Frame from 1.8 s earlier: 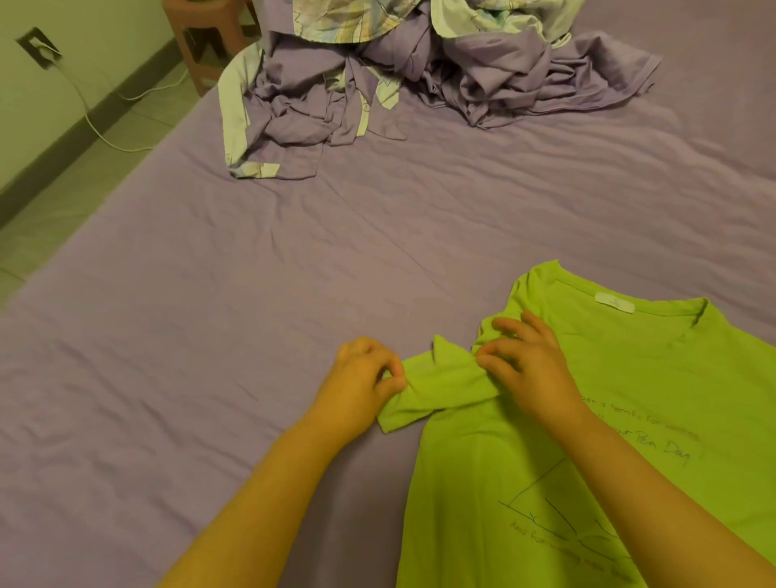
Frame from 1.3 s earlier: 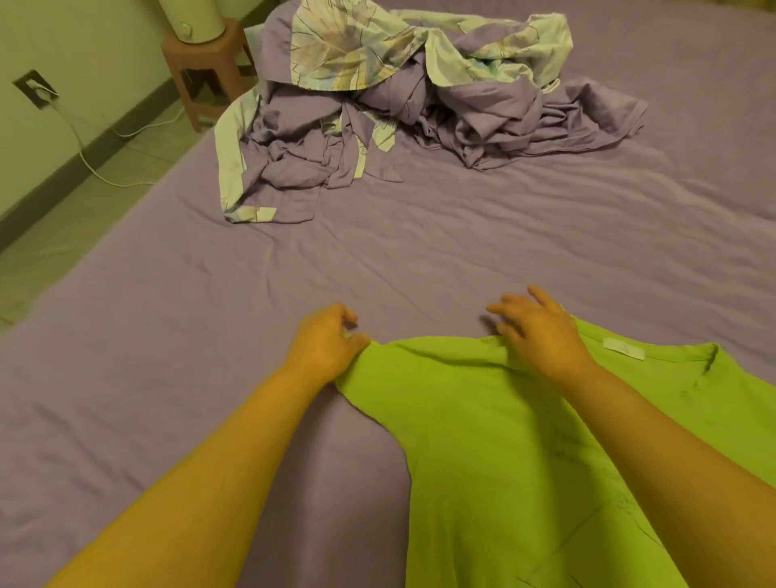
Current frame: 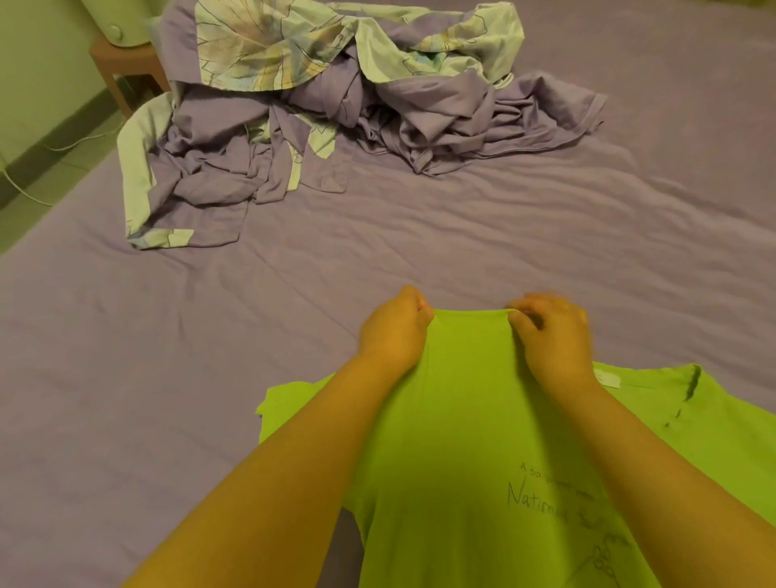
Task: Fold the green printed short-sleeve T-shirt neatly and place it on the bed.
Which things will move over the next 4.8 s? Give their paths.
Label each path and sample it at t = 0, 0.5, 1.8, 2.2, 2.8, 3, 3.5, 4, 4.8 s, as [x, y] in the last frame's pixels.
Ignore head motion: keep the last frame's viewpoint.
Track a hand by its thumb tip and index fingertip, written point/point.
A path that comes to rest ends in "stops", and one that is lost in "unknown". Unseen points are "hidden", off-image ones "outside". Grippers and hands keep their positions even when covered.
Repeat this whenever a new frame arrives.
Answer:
green printed T-shirt: [564, 509] [547, 502] [530, 564] outside outside outside outside outside outside
left hand: [423, 309]/[419, 314] [349, 394]/[318, 389] [234, 417]/[208, 403] [330, 449]/[319, 404] outside outside outside outside outside
right hand: [514, 311]/[507, 308] [397, 383]/[406, 362] [319, 441]/[353, 402] [343, 481]/[371, 432] outside outside outside outside outside

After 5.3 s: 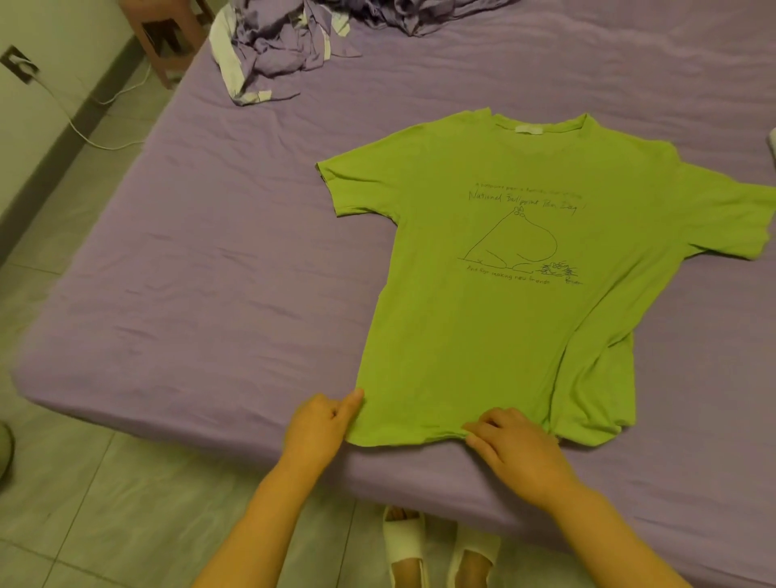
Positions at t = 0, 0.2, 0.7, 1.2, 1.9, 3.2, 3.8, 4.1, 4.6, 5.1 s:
green printed T-shirt: [509, 273] [509, 274] [491, 287] [504, 296] [515, 292] [537, 304] [503, 297] stops
left hand: [356, 392]/[331, 432] [409, 396]/[402, 405] [580, 418]/[548, 393] [592, 413]/[572, 385] [630, 511]/[627, 450] [721, 543]/[729, 542] [689, 449]/[646, 379] [661, 385]/[630, 340] [677, 372]/[661, 326] [667, 393]/[646, 341]
right hand: [464, 429]/[461, 431] [493, 420]/[492, 422] [585, 410]/[582, 419] [764, 436]/[743, 439] [746, 481]/[735, 485] [731, 478]/[736, 483] [692, 352]/[699, 343] [679, 336]/[686, 323] [715, 242]/[721, 220] [676, 353]/[715, 321]

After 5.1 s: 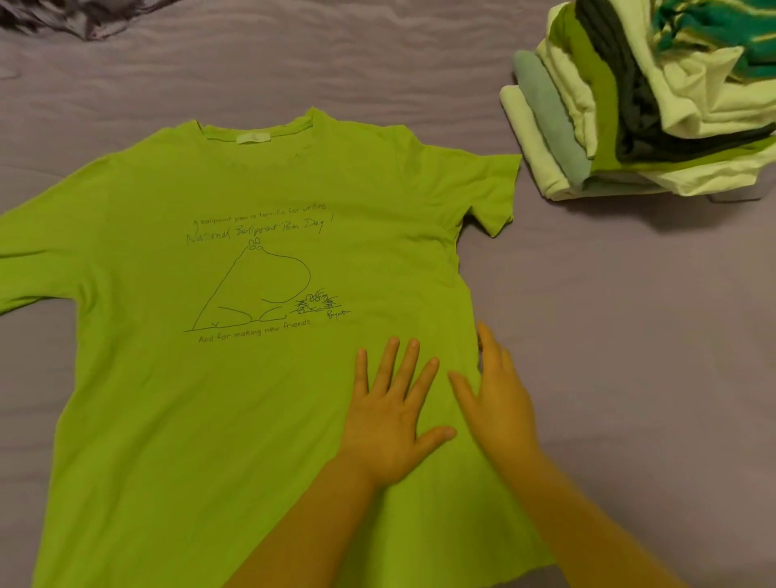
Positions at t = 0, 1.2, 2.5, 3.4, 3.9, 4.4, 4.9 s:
green printed T-shirt: [267, 346] [297, 340] [285, 360] [275, 333] [275, 333] [267, 272] [273, 262]
left hand: [450, 424]/[427, 360] outside/[215, 587] outside [287, 389]/[286, 352] [387, 232]/[382, 203] [425, 235]/[418, 164] [325, 143]/[353, 167]
right hand: [451, 369]/[479, 320] [307, 585]/[310, 568] outside [335, 373]/[331, 336] [438, 234]/[436, 217] [466, 205]/[491, 165] [370, 169]/[375, 133]

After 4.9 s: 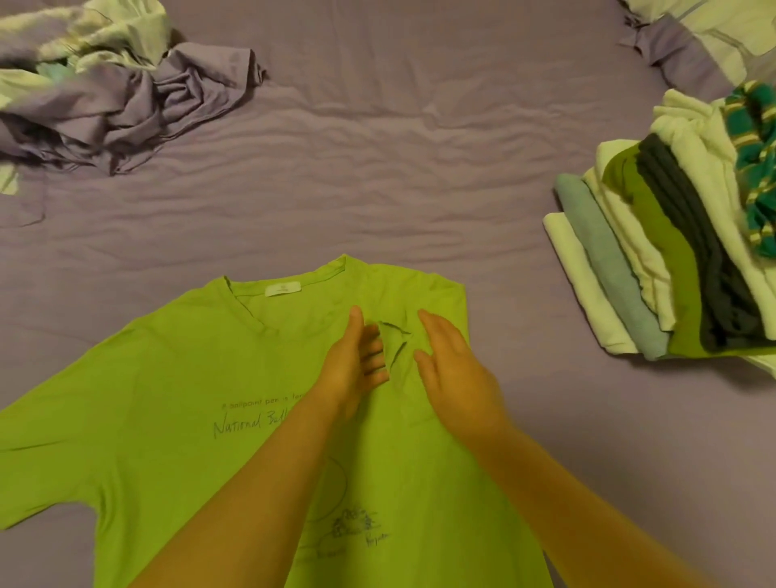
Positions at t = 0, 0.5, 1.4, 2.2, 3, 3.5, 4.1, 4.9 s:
green printed T-shirt: [309, 449] [308, 463] [300, 439] [249, 448] [307, 468] [322, 526] outside outside
left hand: [363, 310]/[392, 327] [398, 345]/[387, 327] [148, 407]/[108, 341] [24, 447]/outside [199, 439]/[185, 389] outside/[272, 587] outside outside
right hand: [416, 350]/[418, 305] [448, 374]/[466, 354] [194, 432]/[225, 397] [90, 439]/[106, 369] [253, 488]/[272, 433] outside/[324, 571] outside outside

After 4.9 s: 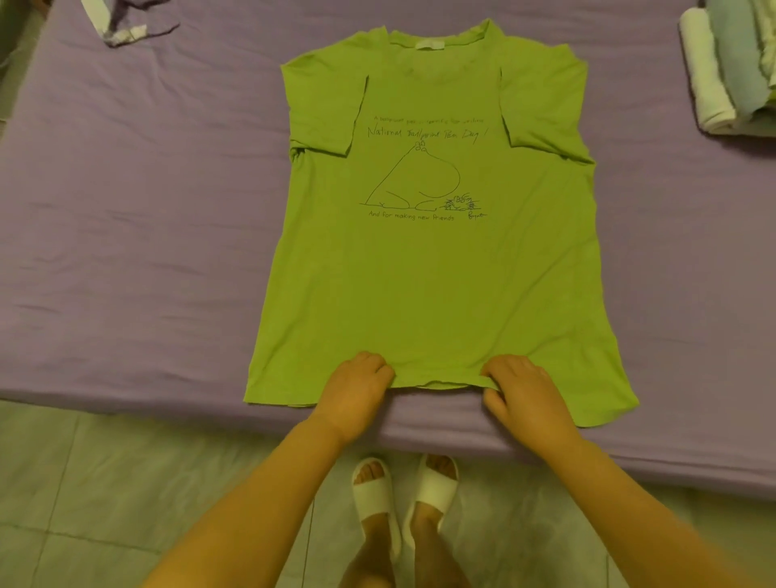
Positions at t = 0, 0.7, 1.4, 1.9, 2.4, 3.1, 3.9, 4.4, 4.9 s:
green printed T-shirt: [436, 224] [429, 153] [426, 122] [435, 120] [432, 129] [431, 139] [412, 124] [420, 108] [440, 73]
left hand: [376, 391]/[377, 391] [381, 145]/[369, 162] [380, 6]/[373, 26] [426, 43]/[431, 33] [496, 85]/[502, 60] [496, 77]/[490, 69] [314, 82]/[301, 73] [299, 97]/[275, 73] outside/[362, 20]
right hand: [490, 393]/[488, 386] [473, 166]/[480, 149] [487, 17]/[492, 18] [484, 36]/[495, 26] [531, 73]/[526, 79] [514, 76]/[525, 67] [325, 84]/[333, 72] [328, 108]/[340, 106] [321, 55]/[333, 9]

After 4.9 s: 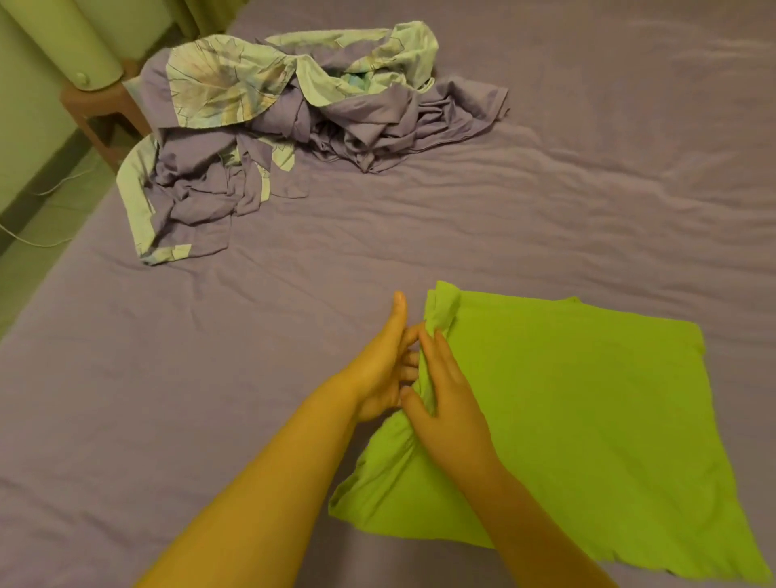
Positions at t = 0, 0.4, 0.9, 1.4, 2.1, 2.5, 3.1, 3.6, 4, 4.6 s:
green printed T-shirt: [558, 430] [608, 445] [615, 429] [632, 439] [634, 472] outside outside outside outside outside
left hand: [405, 294]/[451, 334] [573, 351]/[576, 337] [660, 512]/[608, 427] [621, 528]/[568, 476] [548, 548]/[538, 506] outside outside [507, 559]/[482, 578] [513, 561]/[463, 558] [480, 528]/[444, 540]
right hand: [398, 382]/[418, 326] [589, 372]/[588, 311] [669, 447]/[730, 396] [690, 530]/[744, 474] outside/[737, 560] outside outside outside/[701, 586] outside outside/[704, 586]

